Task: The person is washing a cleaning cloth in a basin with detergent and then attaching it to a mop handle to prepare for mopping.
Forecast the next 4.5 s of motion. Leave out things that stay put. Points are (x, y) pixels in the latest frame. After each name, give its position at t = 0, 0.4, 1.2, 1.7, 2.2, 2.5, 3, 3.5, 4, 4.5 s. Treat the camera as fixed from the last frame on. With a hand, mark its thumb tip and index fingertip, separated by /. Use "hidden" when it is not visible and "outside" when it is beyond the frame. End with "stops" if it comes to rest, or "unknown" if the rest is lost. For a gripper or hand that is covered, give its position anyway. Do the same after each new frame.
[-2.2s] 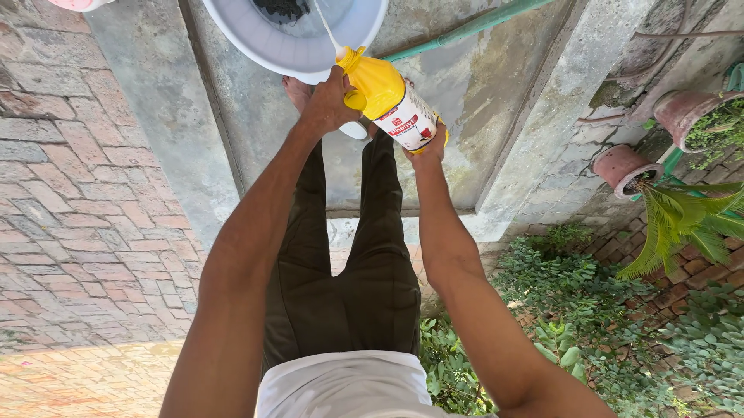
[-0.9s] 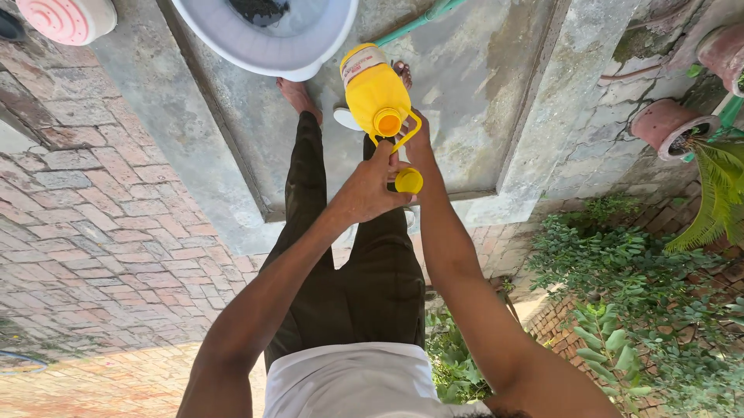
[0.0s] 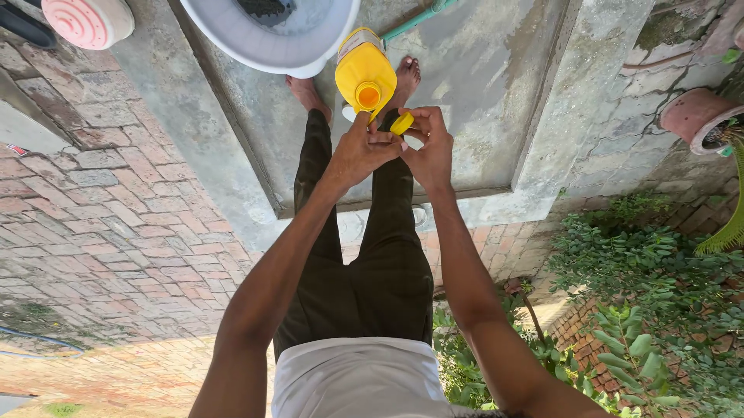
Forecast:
yellow detergent bottle: (364, 72) (364, 69) (344, 75) (353, 66) (352, 65) (350, 74) (347, 90) (368, 98) (382, 103) (372, 80)
yellow bottle cap: (401, 123) (408, 123) (394, 110) (370, 110) (366, 133) (364, 149) (359, 181) (365, 194) (368, 175) (339, 121)
left hand: (401, 146)/(376, 131) (386, 128)/(371, 118) (366, 135)/(350, 121) (376, 121)/(370, 112) (379, 102)/(370, 110) (378, 120)/(361, 108) (371, 181)/(353, 166) (381, 197)/(363, 178) (383, 175)/(365, 157) (351, 121)/(334, 102)
right hand: (394, 137)/(412, 112) (400, 134)/(414, 114) (389, 122)/(396, 98) (369, 122)/(370, 96) (369, 132)/(372, 112) (401, 116)/(402, 108) (400, 71)/(373, 88) (393, 56)/(365, 64) (411, 78)/(382, 79) (418, 72)/(395, 73)

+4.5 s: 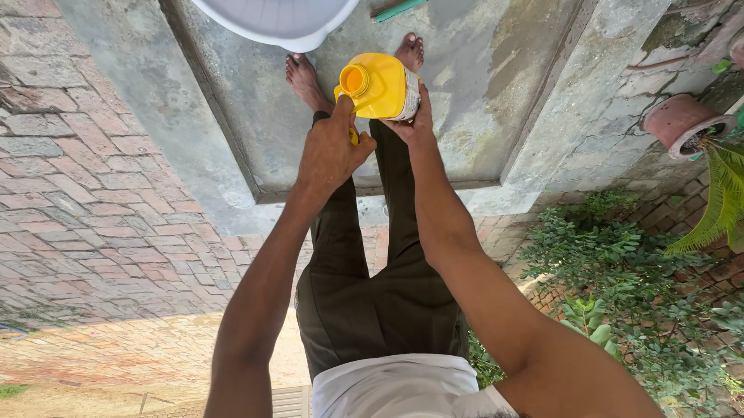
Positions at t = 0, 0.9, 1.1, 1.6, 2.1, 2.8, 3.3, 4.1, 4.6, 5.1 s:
yellow detergent bottle: (381, 87) (376, 64) (376, 59) (377, 54) (378, 54) (377, 70) (389, 75) (379, 48) (352, 42) (318, 40)
yellow bottle cap: (353, 136) (327, 79) (324, 70) hidden hidden (345, 109) (401, 163) (414, 121) (380, 63) (336, 64)
left hand: (366, 136)/(349, 115) (339, 81)/(322, 52) (337, 75)/(319, 42) (333, 62)/(313, 28) (330, 60)/(313, 32) (358, 110)/(340, 93) (416, 163)/(398, 147) (391, 100)/(377, 106) (369, 100)/(355, 95) (337, 96)/(325, 83)
right hand: (423, 78)/(398, 75) (431, 73)/(412, 75) (432, 70)/(414, 73) (436, 68)/(420, 76) (436, 67)/(423, 87) (429, 64)/(408, 66) (413, 100)/(407, 95) (398, 136)/(418, 106) (381, 82)/(385, 38) (352, 81)/(324, 61)

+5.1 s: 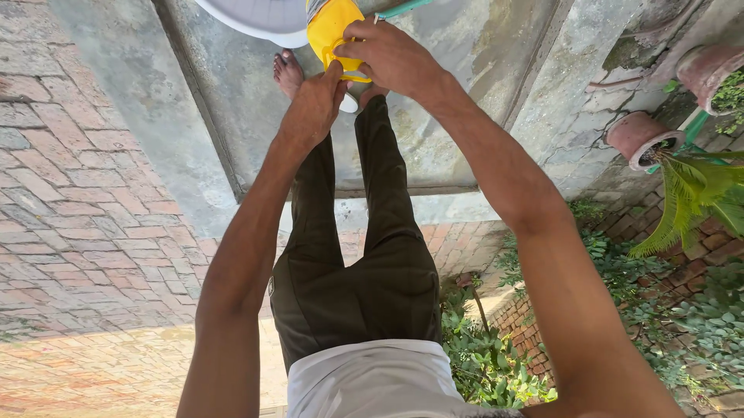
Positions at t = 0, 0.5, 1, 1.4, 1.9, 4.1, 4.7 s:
yellow detergent bottle: (335, 33) (317, 32) (312, 35) (313, 37) (346, 29) hidden hidden
yellow bottle cap: (349, 56) (342, 52) (335, 48) (330, 45) (357, 62) hidden hidden
left hand: (349, 83)/(339, 71) (343, 81)/(331, 81) (342, 77)/(330, 79) (344, 76)/(332, 79) (360, 107)/(347, 98) (355, 162)/(343, 150) (317, 166)/(307, 157)
right hand: (362, 71)/(339, 52) (343, 71)/(337, 36) (346, 65)/(331, 32) (345, 63)/(331, 28) (367, 81)/(366, 64) (515, 27)/(514, 24) (366, 103)/(367, 100)

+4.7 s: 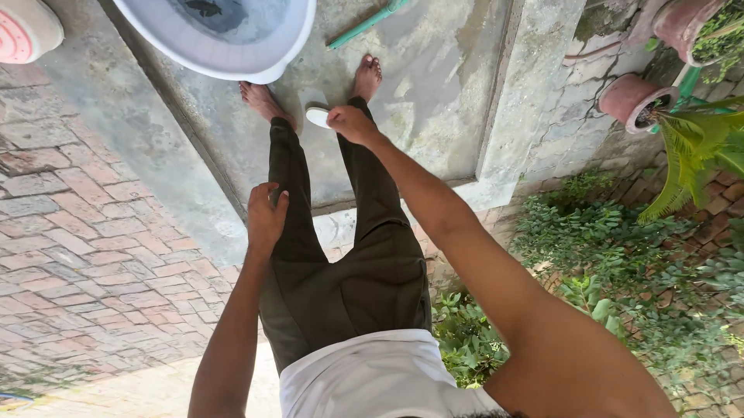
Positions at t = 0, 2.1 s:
left hand: (284, 192)/(274, 185) (219, 196)/(222, 197)
right hand: (328, 123)/(329, 120) outside

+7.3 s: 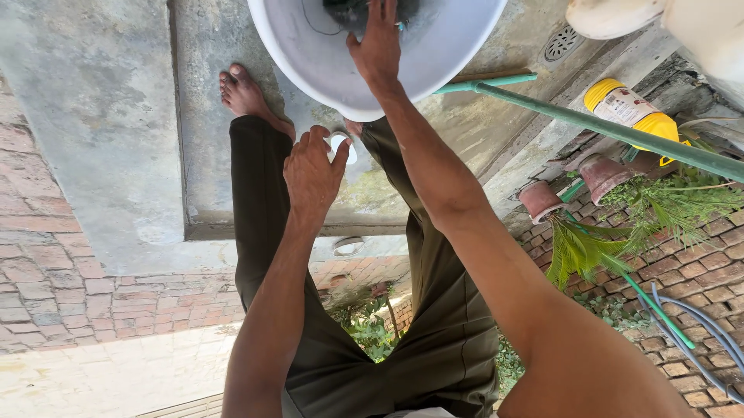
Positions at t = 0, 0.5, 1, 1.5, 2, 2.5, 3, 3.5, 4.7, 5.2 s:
dark cleaning cloth: (363, 12) (348, 10) (334, 8) (363, 43) (354, 25) (353, 3) (369, 19) (412, 5) (437, 59) (482, 103)
left hand: (346, 142)/(326, 137) (345, 134)/(324, 125) (342, 130)/(325, 124) (340, 23)/(305, 8) (322, 11)/(303, 29) (332, 25)/(314, 44) (327, 23)/(307, 13) (409, 78)/(364, 51) (436, 72)/(397, 101) (455, 74)/(409, 89)

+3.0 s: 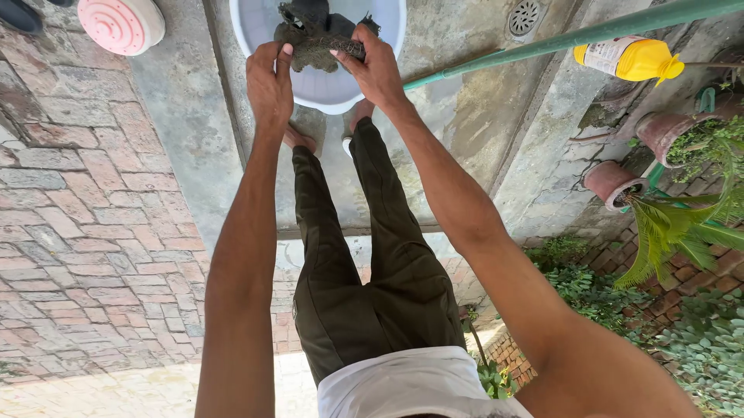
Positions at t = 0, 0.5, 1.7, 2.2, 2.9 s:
dark cleaning cloth: (320, 38) (353, 23) (355, 44) (378, 58) (379, 48)
left hand: (290, 47)/(285, 48) (378, 78)/(340, 68) (334, 44)/(327, 75) (346, 42)/(336, 66) (339, 47)/(335, 67)
right hand: (334, 49)/(357, 45) (333, 50)/(351, 40) (359, 77)/(358, 53) (394, 44)/(385, 10) (392, 63)/(386, 48)

